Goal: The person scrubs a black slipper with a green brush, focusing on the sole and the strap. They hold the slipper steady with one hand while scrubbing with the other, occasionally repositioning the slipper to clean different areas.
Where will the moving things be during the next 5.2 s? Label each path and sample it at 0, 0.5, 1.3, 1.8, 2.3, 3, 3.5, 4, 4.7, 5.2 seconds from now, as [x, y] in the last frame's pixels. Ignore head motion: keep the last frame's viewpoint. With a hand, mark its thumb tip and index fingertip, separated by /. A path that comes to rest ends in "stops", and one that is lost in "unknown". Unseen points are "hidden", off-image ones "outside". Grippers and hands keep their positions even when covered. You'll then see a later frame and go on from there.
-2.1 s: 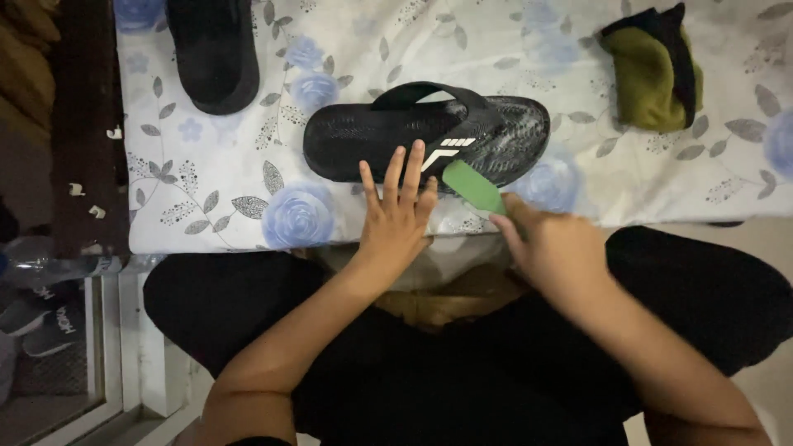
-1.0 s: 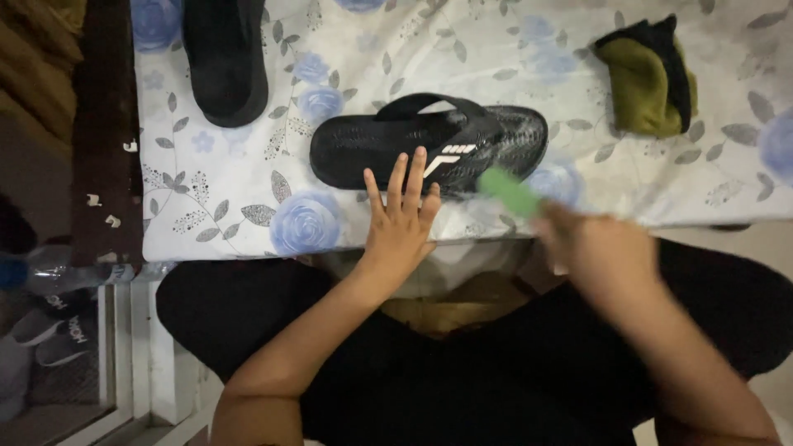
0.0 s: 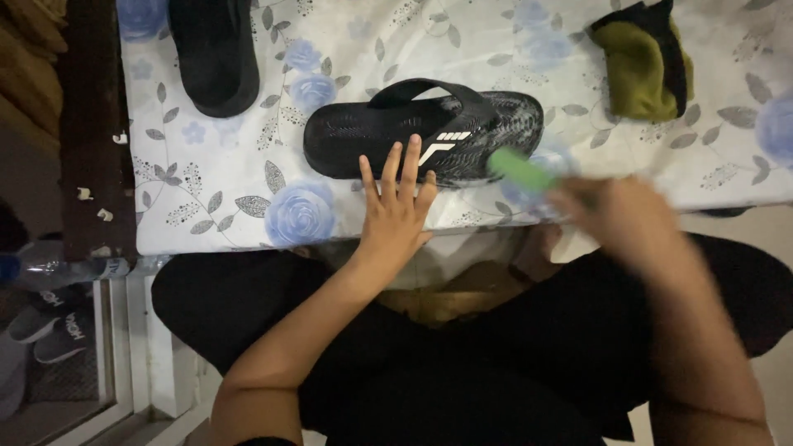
green scrub brush: [530, 176] [540, 137] [524, 166] [513, 112] [552, 113] [541, 144] [534, 172] [509, 204] [488, 201] [544, 143]
left hand: [435, 232]/[430, 173] [434, 239]/[433, 173] [421, 226]/[447, 165] [424, 238]/[448, 177] [433, 234]/[450, 169] [431, 232]/[448, 170] stops
right hand: [554, 202]/[562, 191] [562, 165]/[574, 152] [531, 196]/[551, 187] [519, 139]/[536, 124] [561, 141]/[585, 155] [553, 173]/[572, 167] [558, 206]/[576, 216] [527, 233]/[547, 211] [503, 233]/[515, 213] [556, 176]/[571, 156]

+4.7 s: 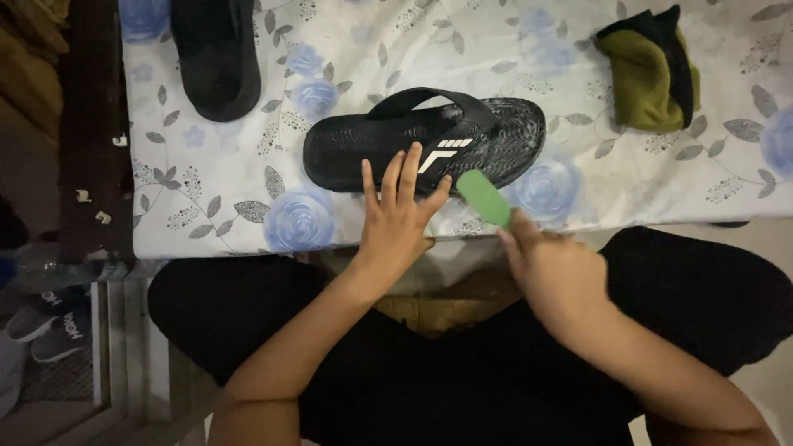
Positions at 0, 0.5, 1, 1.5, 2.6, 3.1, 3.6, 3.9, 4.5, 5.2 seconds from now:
green scrub brush: [491, 204] [547, 147] [479, 186] [555, 147] [552, 133] [509, 173] [560, 111] [563, 100] [567, 104] [521, 156]
black flip-flop with white logo: [425, 144] [426, 141] [427, 142] [430, 143] [425, 128] [429, 127] [427, 129] [424, 119] [429, 122] [430, 126]
left hand: [425, 237]/[447, 179] [428, 236]/[449, 179] [428, 236]/[443, 181] [427, 231]/[454, 170] [428, 228]/[454, 167] [428, 228]/[456, 167] [436, 231]/[456, 163] [435, 222]/[454, 154] [441, 220]/[456, 157] [434, 224]/[454, 161]
right hand: [506, 237]/[517, 217] [559, 180]/[574, 160] [502, 204]/[508, 197] [588, 162]/[603, 183] [579, 178]/[576, 150] [528, 201]/[539, 184] [575, 141]/[592, 125] [575, 144]/[592, 137] [583, 133]/[602, 123] [544, 184]/[547, 169]

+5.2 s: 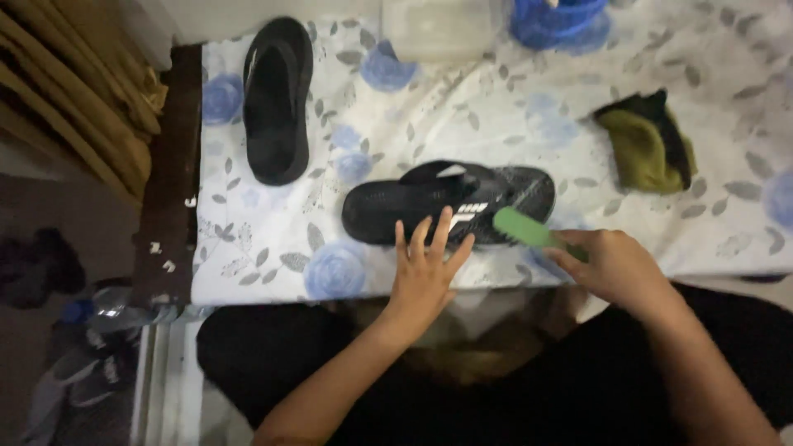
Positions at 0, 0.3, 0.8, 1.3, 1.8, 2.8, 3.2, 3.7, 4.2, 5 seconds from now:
green scrub brush: [532, 232] [512, 237] [520, 226] [518, 230] [543, 213] [537, 227] [528, 218] [528, 225] [533, 227] [561, 211]
left hand: [453, 292]/[471, 235] [446, 276]/[464, 240] [440, 268]/[464, 225] [444, 272]/[464, 224] [448, 287]/[461, 233] stops
right hand: [555, 257]/[557, 244] [533, 275]/[537, 259] [546, 253]/[557, 272] [532, 265]/[549, 252] [558, 247]/[567, 235] [553, 260]/[562, 247] [545, 250]/[555, 239] [545, 258]/[550, 244] [554, 261]/[561, 247] [567, 241]/[581, 226]

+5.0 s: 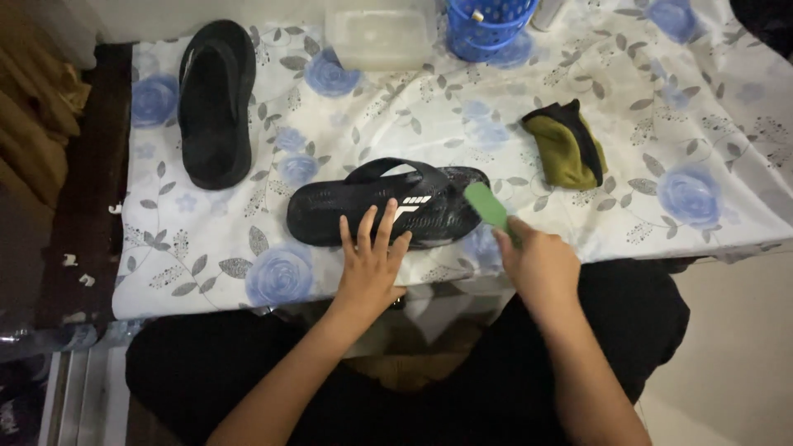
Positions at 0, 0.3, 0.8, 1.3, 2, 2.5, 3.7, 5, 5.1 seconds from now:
green scrub brush: [492, 211] [496, 209] [451, 253] [497, 207] [494, 216] [488, 212] [496, 211] [493, 223] [471, 231]
left hand: [394, 286]/[406, 236] [393, 286]/[408, 236] [395, 280]/[410, 236] [396, 291]/[413, 239] [399, 284]/[420, 238] [400, 289]/[419, 233] [398, 289]/[420, 232] [394, 289]/[417, 249] [401, 269]/[417, 248]
right hand: [497, 237]/[509, 224] [501, 238]/[515, 223] [469, 277]/[475, 266] [506, 233]/[517, 221] [502, 242]/[514, 236] [503, 242]/[511, 218] [501, 236]/[510, 223] [497, 249]/[512, 253] [479, 260]/[491, 262]

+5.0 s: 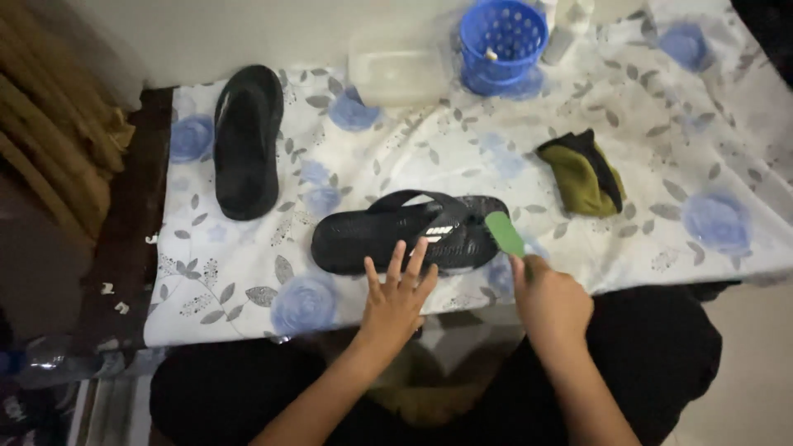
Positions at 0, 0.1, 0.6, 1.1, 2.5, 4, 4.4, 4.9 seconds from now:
green scrub brush: [509, 239] [487, 248] [480, 252] [478, 253] [479, 242] [479, 269] [487, 263] [513, 225]
left hand: [412, 308]/[434, 268] [418, 288]/[434, 267] [405, 293]/[442, 260] [423, 284]/[434, 263] [417, 300]/[433, 251] [420, 307]/[434, 256] [419, 301]/[434, 258] [420, 310]/[437, 257]
right hand: [515, 265]/[530, 269] [497, 277]/[509, 278] [492, 279]/[513, 278] [496, 285]/[503, 271] [494, 268]/[500, 255] [497, 296]/[503, 279] [508, 291]/[513, 273] [520, 248]/[533, 235]

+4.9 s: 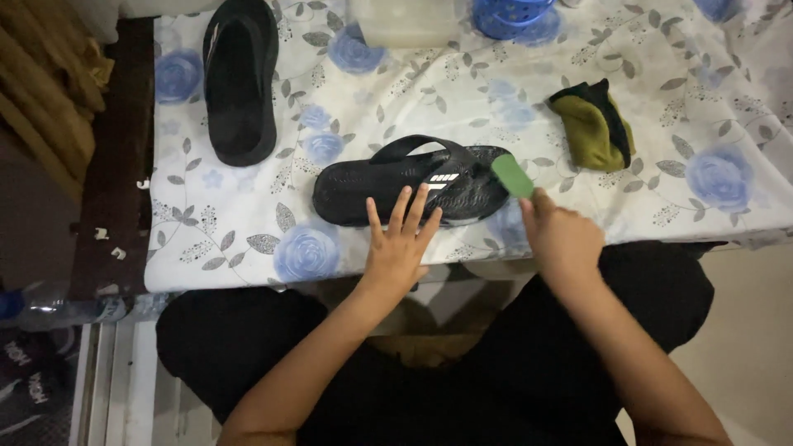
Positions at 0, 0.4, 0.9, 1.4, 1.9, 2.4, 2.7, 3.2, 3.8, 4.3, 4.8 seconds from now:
green scrub brush: [518, 182] [497, 199] [491, 217] [517, 181] [475, 224] [514, 193] [510, 201] [529, 176] [511, 209] [477, 216] [527, 189]
left hand: [418, 266]/[438, 213] [419, 265]/[439, 210] [418, 249]/[439, 210] [420, 265]/[438, 212] [416, 261]/[437, 212] [421, 259]/[439, 211] [421, 261]/[439, 211] [419, 261]/[440, 211] [422, 259]/[441, 214] [421, 252]/[436, 216] [413, 246]/[393, 167]
right hand: [524, 206]/[538, 194] [525, 231]/[524, 213] [527, 251]/[520, 228] [524, 206]/[535, 194] [490, 247]/[496, 234] [522, 217]/[538, 213] [517, 225]/[533, 223] [532, 194]/[558, 206] [522, 235]/[546, 240] [498, 242]/[510, 244] [535, 212]/[557, 225]

